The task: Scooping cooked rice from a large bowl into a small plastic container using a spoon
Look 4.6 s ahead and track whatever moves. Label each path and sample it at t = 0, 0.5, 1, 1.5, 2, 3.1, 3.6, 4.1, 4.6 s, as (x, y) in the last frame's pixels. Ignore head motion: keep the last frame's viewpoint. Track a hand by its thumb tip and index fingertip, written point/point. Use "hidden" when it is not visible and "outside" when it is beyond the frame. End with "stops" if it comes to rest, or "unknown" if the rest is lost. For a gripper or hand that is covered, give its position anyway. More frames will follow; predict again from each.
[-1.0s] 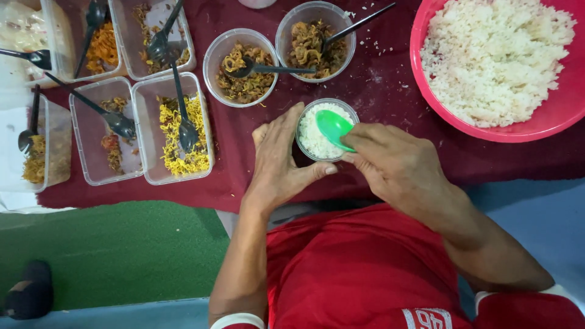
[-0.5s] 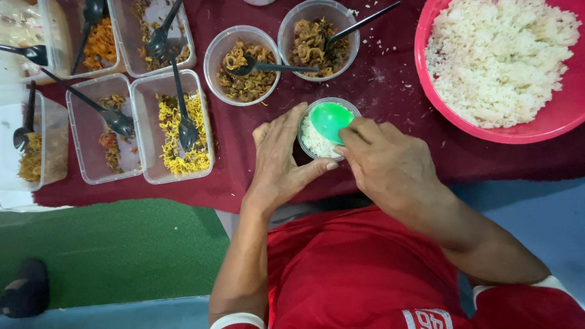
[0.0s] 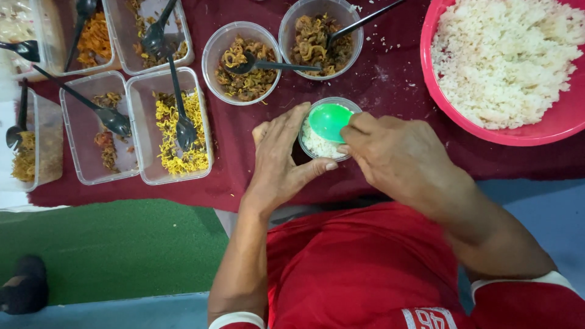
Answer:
green plastic spoon: (334, 123) (335, 128) (347, 123) (332, 123) (334, 119) (332, 124) (330, 123) (333, 134) (343, 126)
right hand: (345, 143)/(350, 142) (339, 152)/(339, 144) (354, 147)/(350, 137) (349, 143)/(345, 138) (347, 141)/(342, 134) (345, 149)/(344, 144) (342, 143)/(343, 141) (340, 158)/(341, 153) (348, 150)/(347, 141)

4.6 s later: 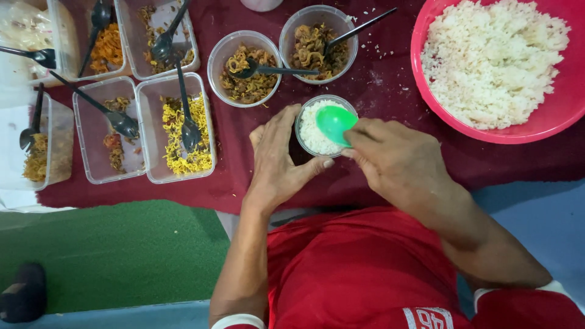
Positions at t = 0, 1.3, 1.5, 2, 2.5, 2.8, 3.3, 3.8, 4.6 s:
green plastic spoon: (339, 126) (338, 119) (332, 135) (331, 127) (326, 127) (325, 128) (326, 132) (331, 120) (327, 123)
left hand: (335, 168)/(300, 109) (336, 173)/(299, 106) (340, 179)/(300, 104) (339, 177)/(303, 108) (337, 174)/(304, 107) (336, 173)/(306, 109) (336, 175)/(299, 108) (337, 171)/(302, 108) (333, 171)/(303, 109)
right hand: (344, 148)/(344, 141) (345, 142)/(338, 126) (341, 158)/(333, 142) (338, 150)/(336, 139) (341, 148)/(339, 146) (335, 152)/(343, 150) (334, 155)/(338, 151) (341, 144)/(341, 139) (340, 141)/(341, 141)

